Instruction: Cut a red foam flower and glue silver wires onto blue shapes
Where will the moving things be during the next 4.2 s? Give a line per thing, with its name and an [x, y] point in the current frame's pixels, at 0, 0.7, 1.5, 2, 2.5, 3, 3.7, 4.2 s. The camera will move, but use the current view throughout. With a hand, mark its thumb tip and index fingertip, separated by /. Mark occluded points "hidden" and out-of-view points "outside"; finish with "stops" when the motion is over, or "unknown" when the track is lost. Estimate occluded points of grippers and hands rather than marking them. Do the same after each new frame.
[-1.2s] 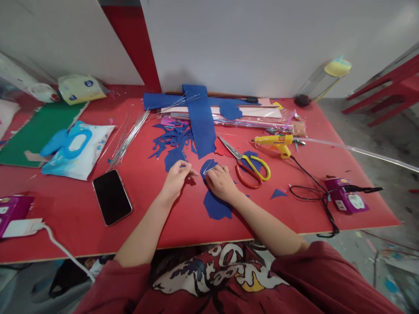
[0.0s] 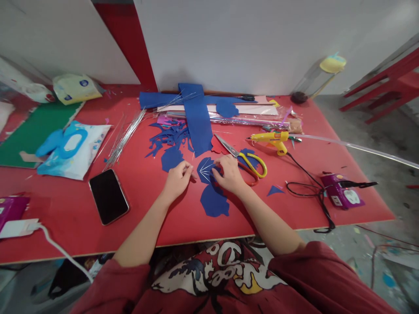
thin silver wire: [192, 162] [197, 174] [198, 175] [198, 175] [198, 176] [196, 170] [190, 161] [193, 162]
left hand: [193, 166]/[192, 173] [196, 170]/[197, 178] [196, 170]/[198, 177] [197, 170]/[197, 178] [196, 169]/[197, 177] [195, 169]/[196, 174] [188, 165]/[185, 157] [190, 169]/[192, 165]
right hand: [214, 168]/[214, 167] [214, 183]/[206, 176] [210, 188]/[204, 174] [211, 184]/[205, 172] [210, 182]/[206, 172] [221, 163]/[215, 160] [223, 160]/[220, 158] [280, 151]/[292, 149]

